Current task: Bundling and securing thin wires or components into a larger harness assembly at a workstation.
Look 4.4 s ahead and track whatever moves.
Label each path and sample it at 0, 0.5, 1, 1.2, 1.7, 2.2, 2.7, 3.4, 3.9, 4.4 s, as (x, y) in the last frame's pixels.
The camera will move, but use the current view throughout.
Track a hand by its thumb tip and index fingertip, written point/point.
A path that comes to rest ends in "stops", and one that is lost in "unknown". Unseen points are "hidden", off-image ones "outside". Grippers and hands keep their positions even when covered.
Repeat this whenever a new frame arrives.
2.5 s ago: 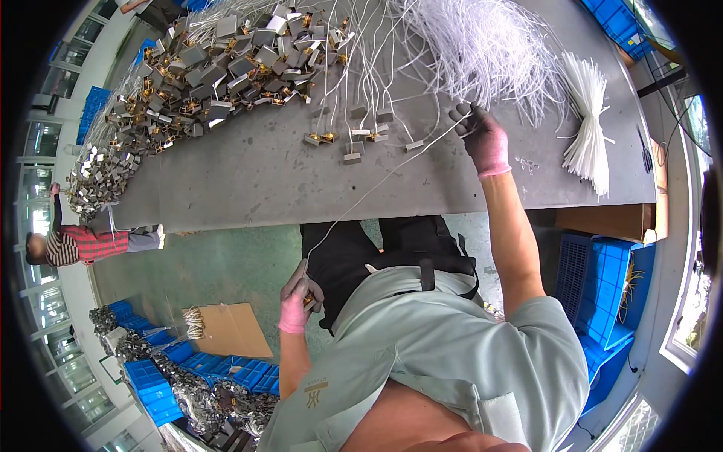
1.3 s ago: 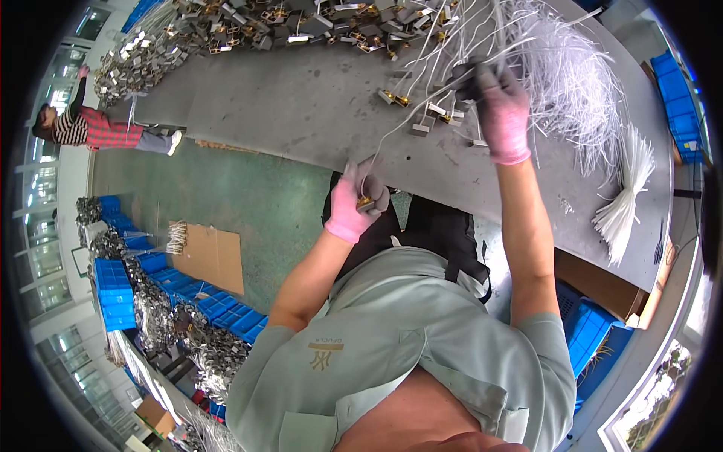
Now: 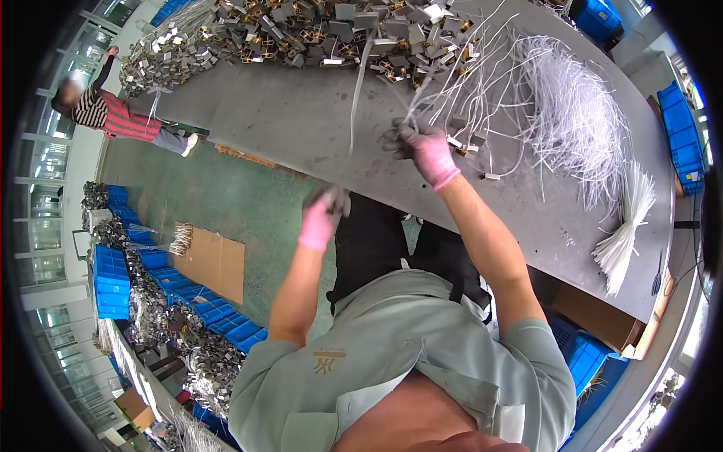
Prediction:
white wire with metal end: (354, 113) (364, 180) (380, 183) (394, 179) (417, 121) hidden hidden hidden hidden hidden
white wire with metal end: hidden hidden hidden hidden hidden hidden (375, 92) (359, 180) (376, 172) (443, 104)
left hand: (333, 191)/(336, 193) (309, 278)/(309, 283) (302, 266)/(303, 271) (316, 253)/(315, 259) (371, 156)/(382, 157) (383, 60)/(385, 67) (365, 150)/(365, 142) (311, 270)/(312, 279) (320, 243)/(317, 256) (418, 132)/(412, 127)
right hand: (405, 123)/(397, 121) (406, 104)/(395, 102) (446, 113)/(436, 107) (475, 104)/(462, 100) (410, 163)/(407, 160) (513, 99)/(498, 98) (425, 107)/(417, 105) (436, 76)/(423, 71) (435, 108)/(431, 110) (427, 134)/(426, 135)

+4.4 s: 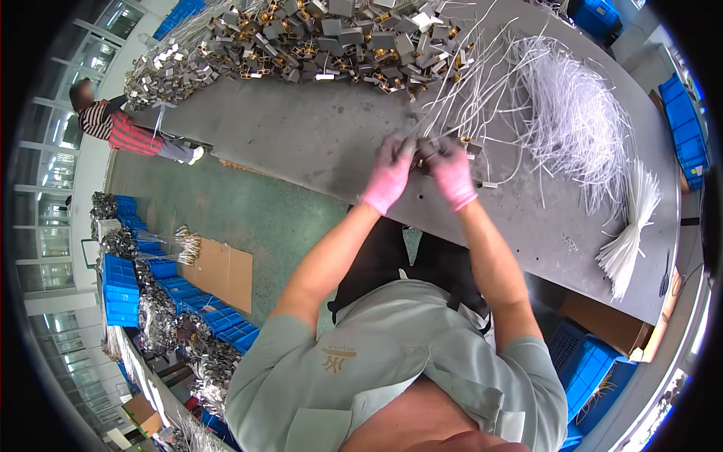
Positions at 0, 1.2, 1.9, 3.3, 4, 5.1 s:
white wire with metal end: hidden (367, 70) (348, 142) (390, 130) hidden hidden
left hand: (411, 143)/(406, 137) (386, 107)/(370, 105) (326, 230)/(328, 229) (364, 203)/(369, 205) (403, 76)/(365, 53) (334, 159)/(331, 158)
right hand: (420, 144)/(420, 146) (434, 185)/(432, 182) (366, 106)/(358, 104) (365, 197)/(364, 199) (534, 191)/(542, 186) (481, 163)/(475, 155)

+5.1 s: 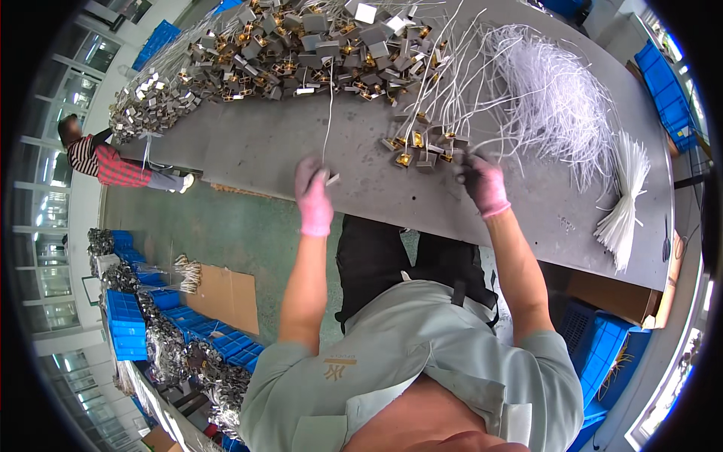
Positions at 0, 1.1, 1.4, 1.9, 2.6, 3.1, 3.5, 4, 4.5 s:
white wire with metal end: (330, 113) (382, 192) (384, 191) (393, 180) hidden hidden hidden hidden hidden
white wire with metal end: hidden hidden hidden hidden hidden (380, 56) (376, 82) (331, 164) (355, 178)
left hand: (326, 170)/(322, 169) (314, 285)/(314, 293) (314, 284)/(315, 292) (332, 244)/(337, 258) (376, 83)/(352, 72) (395, 66)/(375, 53) (378, 110)/(374, 117) (314, 259)/(318, 277) (306, 287)/(316, 280)
right hand: (470, 157)/(464, 150) (447, 101)/(437, 94) (448, 101)/(438, 98) (448, 117)/(440, 117) (520, 168)/(525, 165) (547, 188)/(539, 182) (558, 180)/(551, 173) (430, 148)/(422, 146) (436, 103)/(429, 99)

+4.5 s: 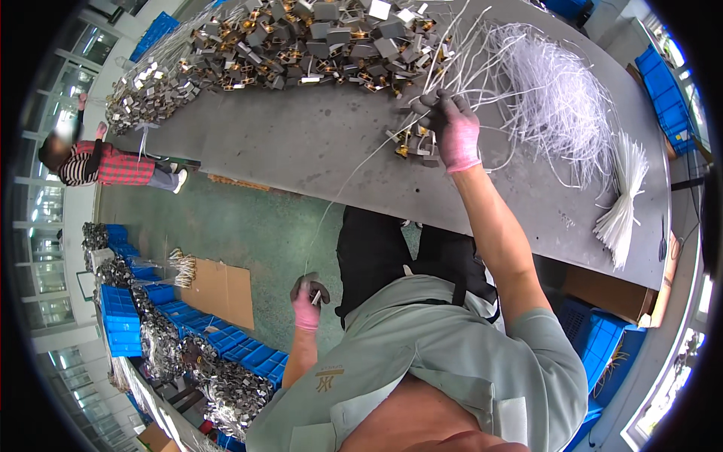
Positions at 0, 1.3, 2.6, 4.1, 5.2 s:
white wire with metal end: (359, 169) (408, 109) hidden hidden hidden
white wire with metal end: hidden hidden (312, 141) (432, 190) (425, 179)
left hand: (306, 280)/(316, 273) (388, 145)/(389, 132) (286, 249)/(298, 255) (318, 262)/(326, 269) (321, 257)/(326, 263)
right hand: (443, 96)/(435, 92) (391, 148)/(390, 159) (559, 181)/(556, 179) (524, 141)/(518, 136) (518, 144)/(505, 137)

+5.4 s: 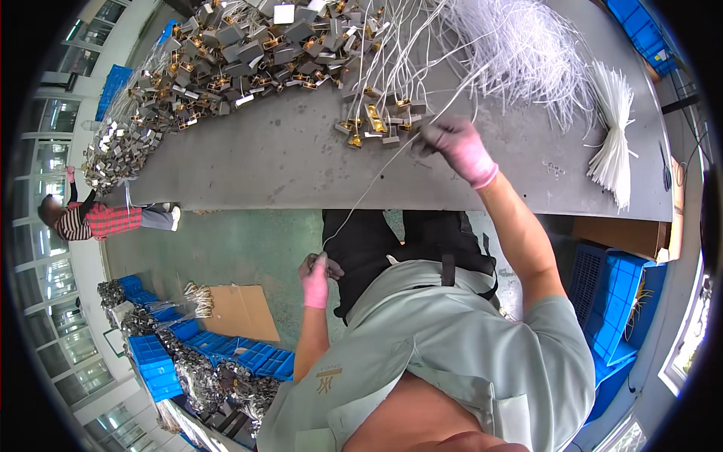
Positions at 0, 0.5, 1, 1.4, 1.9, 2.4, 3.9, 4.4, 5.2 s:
white wire with metal end: (390, 164) (354, 137) (382, 89) hidden hidden hidden hidden hidden hidden
white wire with metal end: hidden hidden hidden hidden (299, 55) (307, 96) (338, 169) (326, 145) (270, 150)
left hand: (322, 254)/(326, 262) (331, 199)/(355, 212) (363, 148)/(358, 134) (317, 109)/(298, 94) (310, 55)/(303, 56) (308, 112)/(309, 109) (314, 288)/(317, 285) (332, 256)/(338, 248) (202, 76)/(214, 55)
right hand: (428, 125)/(420, 130) (341, 175)/(347, 182) (413, 74)/(419, 64) (500, 103)/(504, 105) (527, 118)/(518, 114) (403, 119)/(390, 117) (370, 58)/(364, 58) (322, 166)/(321, 174) (258, 131)/(267, 115)

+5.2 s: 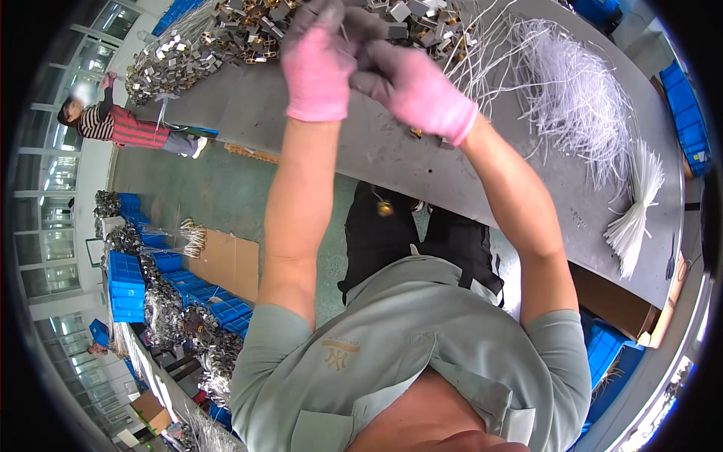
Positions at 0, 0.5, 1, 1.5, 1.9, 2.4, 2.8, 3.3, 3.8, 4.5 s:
bunch of white wires with metal ends: (472, 79) (472, 79) (472, 79) (472, 79) (474, 104) (460, 126) (448, 102) (475, 86) (481, 81) (541, 72)
white wire with metal end: (359, 102) (346, 111) (375, 145) (496, 124) hidden hidden hidden hidden hidden hidden
left hand: (327, 9)/outside outside outside (424, 88)/(410, 81) (470, 104)/(447, 89) (469, 133)/(464, 128) (448, 111)/(446, 105) (466, 93)/(467, 87) (472, 87)/(468, 74) (506, 63)/(513, 38)
right hand: (354, 81)/(364, 71) (345, 116)/(352, 122) (380, 177)/(382, 179) (510, 90)/(501, 92) (473, 107)/(487, 107) (438, 145)/(444, 136) (439, 138)/(449, 114) (482, 93)/(470, 77) (530, 72)/(515, 71) (489, 80)/(503, 34)

